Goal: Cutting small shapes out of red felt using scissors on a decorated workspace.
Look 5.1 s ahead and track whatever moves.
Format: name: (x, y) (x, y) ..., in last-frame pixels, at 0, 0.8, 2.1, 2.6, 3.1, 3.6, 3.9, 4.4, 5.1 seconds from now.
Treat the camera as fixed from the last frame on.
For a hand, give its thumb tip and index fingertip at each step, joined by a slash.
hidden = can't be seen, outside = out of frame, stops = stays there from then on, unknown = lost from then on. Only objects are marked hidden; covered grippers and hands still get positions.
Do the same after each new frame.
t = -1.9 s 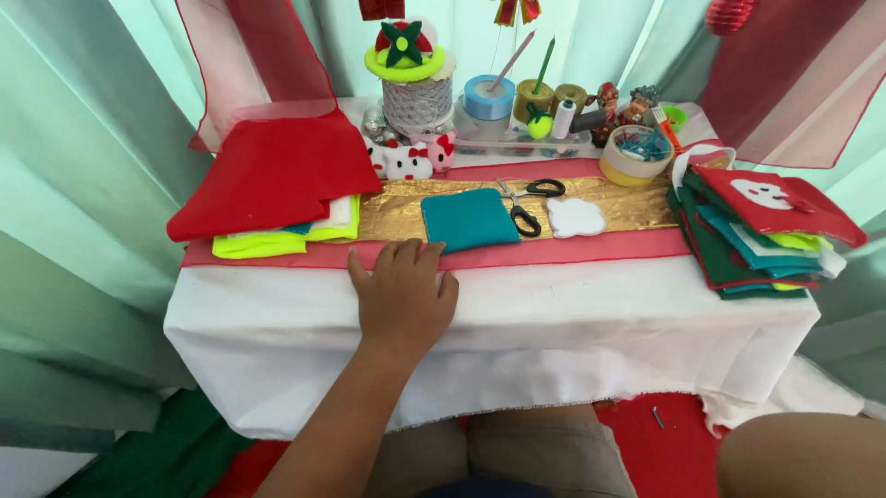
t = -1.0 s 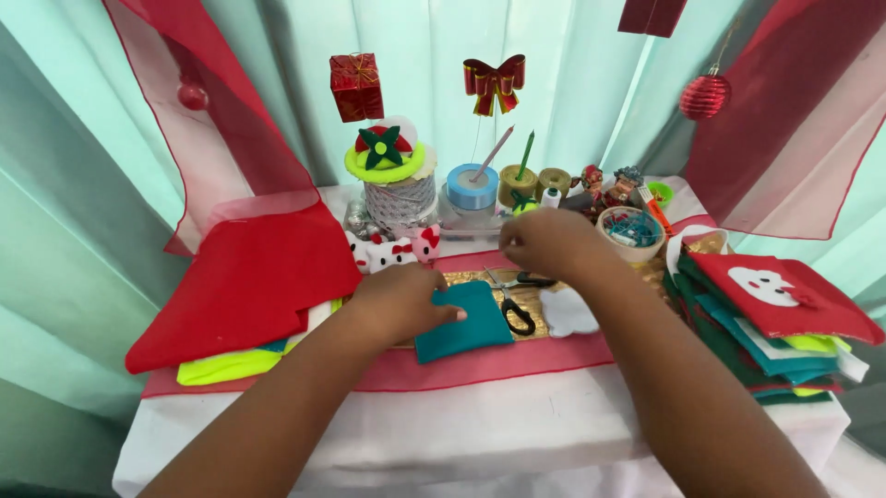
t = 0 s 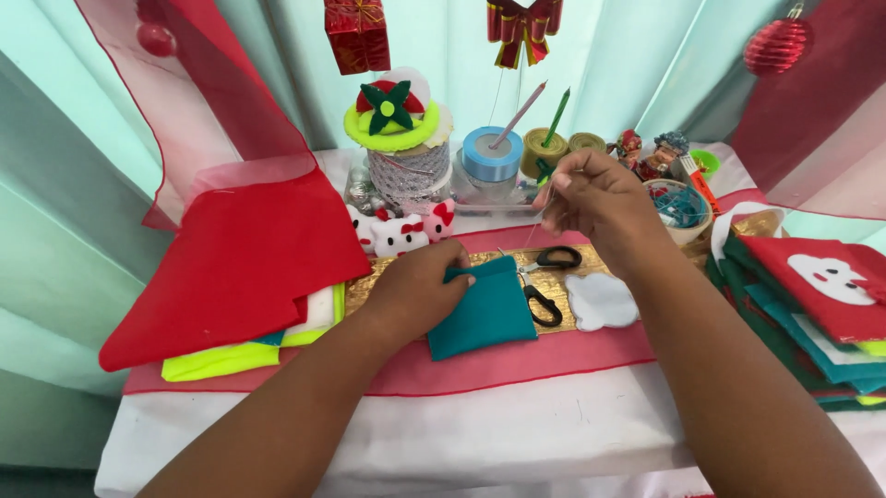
sewing needle with white thread: (544, 210) (525, 224) (486, 251) (540, 215) (488, 259) (478, 264) (494, 238) hidden hidden
left hand: (462, 279)/(463, 271) (500, 271)/(512, 262) (464, 256)/(470, 271) (464, 252)/(466, 265) (462, 254)/(465, 269) (466, 255)/(471, 275) (466, 248)/(469, 237) (481, 337)/(490, 283) (489, 340)/(490, 288)
right hand: (561, 175)/(560, 173) (551, 197)/(541, 197) (502, 250)/(488, 245) (633, 177)/(617, 174) (576, 202)/(568, 181) (485, 265)/(485, 262) (523, 235)/(523, 236) (791, 114)/(769, 117) (570, 212)/(567, 211)

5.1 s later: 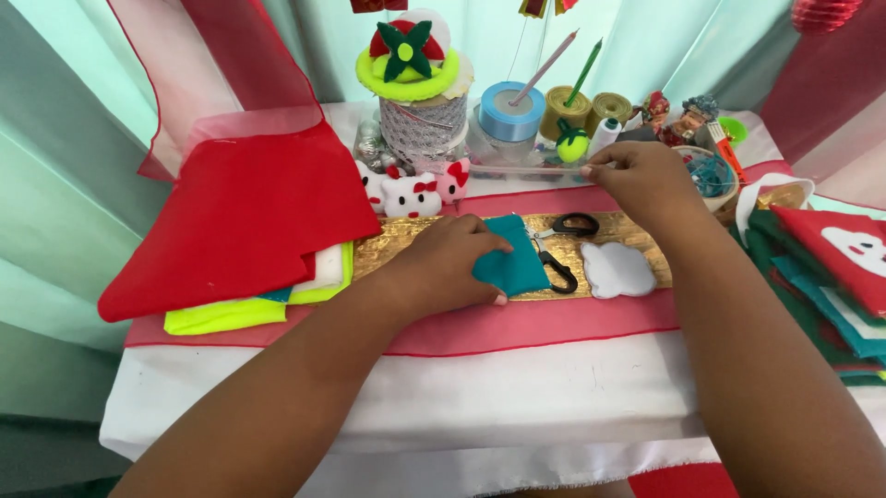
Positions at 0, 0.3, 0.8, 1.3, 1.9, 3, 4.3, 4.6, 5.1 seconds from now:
black-handled scissors: (552, 245) (552, 245) (555, 247) (585, 224) (624, 134) (414, 224) (356, 273) (357, 269) (352, 248)
teal felt pouch: (504, 259) (503, 259) (501, 257) (500, 256) (478, 248) stops
large red felt sheet: (246, 219) (246, 219) (246, 219) (246, 219) (246, 219) (226, 192) (234, 199) (234, 198) (229, 190)
left hand: (506, 303)/(507, 250) (503, 303)/(507, 250) (485, 295)/(506, 254) (485, 293)/(506, 253) (469, 234)/(496, 216) (332, 235)/(320, 238) stops
right hand: (596, 173)/(591, 172) (597, 199)/(595, 197) (564, 268)/(555, 227) (605, 235)/(585, 215) (580, 171)/(618, 95) (415, 232)/(399, 238) (335, 270)/(344, 281) (340, 259)/(346, 283) (334, 238)/(341, 262)

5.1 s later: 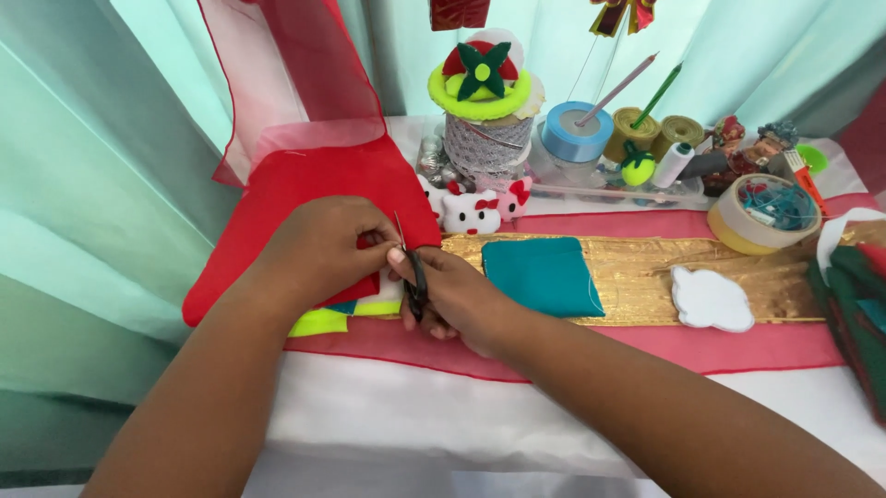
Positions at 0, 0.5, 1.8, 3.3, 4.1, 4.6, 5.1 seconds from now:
black-handled scissors: (411, 264) (432, 274) (463, 228) (445, 240) (429, 254) (422, 255) (561, 207)
large red felt sheet: (298, 202) (297, 211) (287, 220) (294, 217) (285, 220) (285, 220) (304, 223)
left hand: (391, 249)/(384, 249) (388, 257)/(387, 228) (380, 206)/(396, 201) (392, 214)/(402, 205) (373, 186)/(380, 180) (376, 186)/(381, 179) (426, 193)/(427, 177)
right hand: (395, 254)/(397, 277) (424, 279)/(421, 287) (472, 240)/(452, 210) (461, 253)/(440, 226) (438, 272)/(424, 247) (429, 272)/(418, 250) (581, 236)/(559, 192)

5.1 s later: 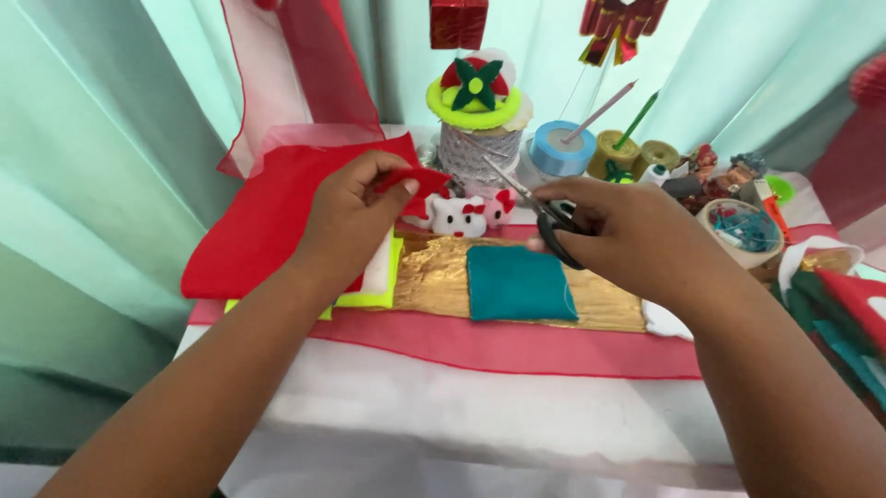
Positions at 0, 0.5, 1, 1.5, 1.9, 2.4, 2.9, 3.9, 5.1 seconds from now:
black-handled scissors: (537, 209) (560, 217) (553, 223) (555, 221) (553, 222) (555, 233) (545, 247) stops
small red felt square: (421, 188) (499, 242) (506, 218) (504, 216) (505, 218) (501, 215) (506, 218) stops
left hand: (417, 189)/(418, 175) (499, 238)/(506, 208) (505, 211)/(505, 197) (497, 212)/(498, 193) (504, 204)/(503, 196) (504, 201)/(495, 190) (512, 207)/(494, 172) (509, 209)/(494, 174) (518, 224)/(503, 181)
right hand: (553, 235)/(537, 196) (551, 241)/(556, 204) (558, 245)/(551, 205) (557, 246)/(552, 207) (556, 247)/(550, 208) (542, 253)/(542, 218) (535, 262)/(525, 235) stops

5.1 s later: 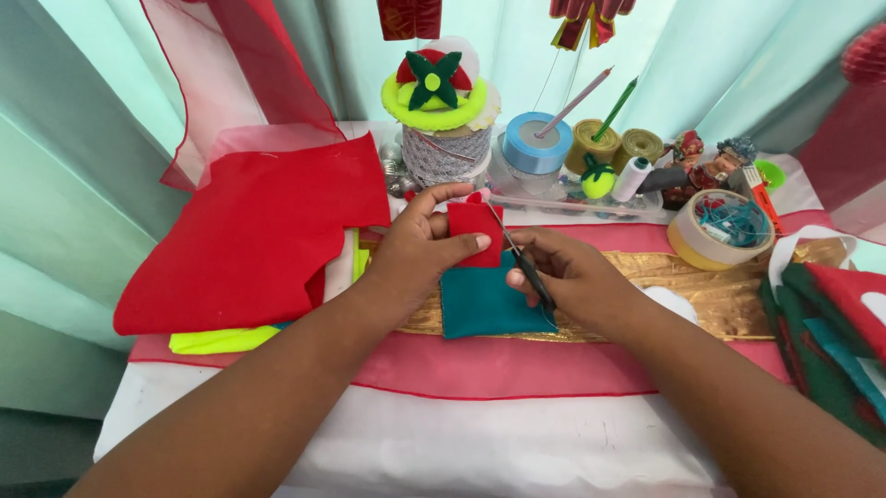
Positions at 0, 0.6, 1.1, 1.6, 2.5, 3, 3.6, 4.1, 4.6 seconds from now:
small red felt square: (475, 234) (468, 213) (465, 203) (465, 208) (464, 204) (467, 208) (479, 219) (474, 216) (478, 233)
left hand: (485, 240)/(469, 190) (473, 227)/(454, 177) (455, 215)/(433, 164) (446, 208)/(422, 158) (444, 207)/(422, 157) (458, 221)/(437, 161) (470, 232)/(448, 171) (472, 237)/(454, 175) (486, 244)/(484, 223)
right hand: (512, 279)/(501, 242) (513, 277)/(502, 247) (511, 283)/(500, 251) (506, 293)/(494, 262) (505, 293)/(493, 263) (515, 285)/(497, 261) (512, 289)/(495, 261) (514, 284)/(502, 249) (515, 284)/(500, 246)

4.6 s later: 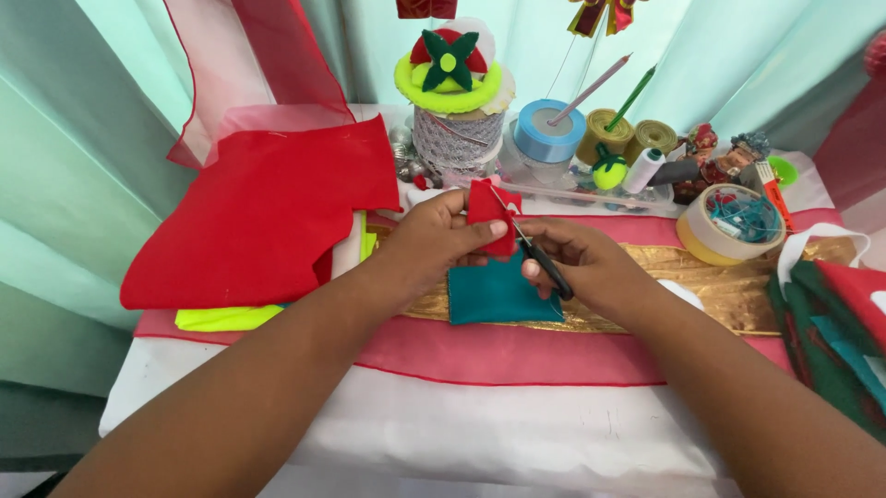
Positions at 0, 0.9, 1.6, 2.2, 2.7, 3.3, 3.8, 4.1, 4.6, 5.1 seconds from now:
black-handled scissors: (529, 245) (531, 247) (527, 251) (521, 258) (521, 258) (521, 258) (537, 246) (533, 250) (535, 251) (525, 262)
small red felt square: (491, 217) (492, 218) (476, 195) (471, 198) (477, 202) (478, 202) (451, 187) (463, 198) (469, 200) (473, 195)
left hand: (501, 228)/(498, 208) (494, 224)/(499, 225) (468, 190)/(467, 190) (471, 190)/(470, 187) (478, 195)/(476, 196) (475, 194)/(473, 190) (463, 209)/(449, 155) (473, 205)/(469, 177) (468, 197)/(465, 187) (472, 199)/(463, 180)
right hand: (526, 271)/(512, 232) (527, 270)/(515, 232) (521, 276)/(510, 238) (515, 285)/(504, 246) (515, 283)/(502, 246) (515, 284)/(505, 245) (528, 269)/(521, 231) (526, 276)/(515, 236) (526, 270)/(516, 231) (516, 288)/(504, 251)

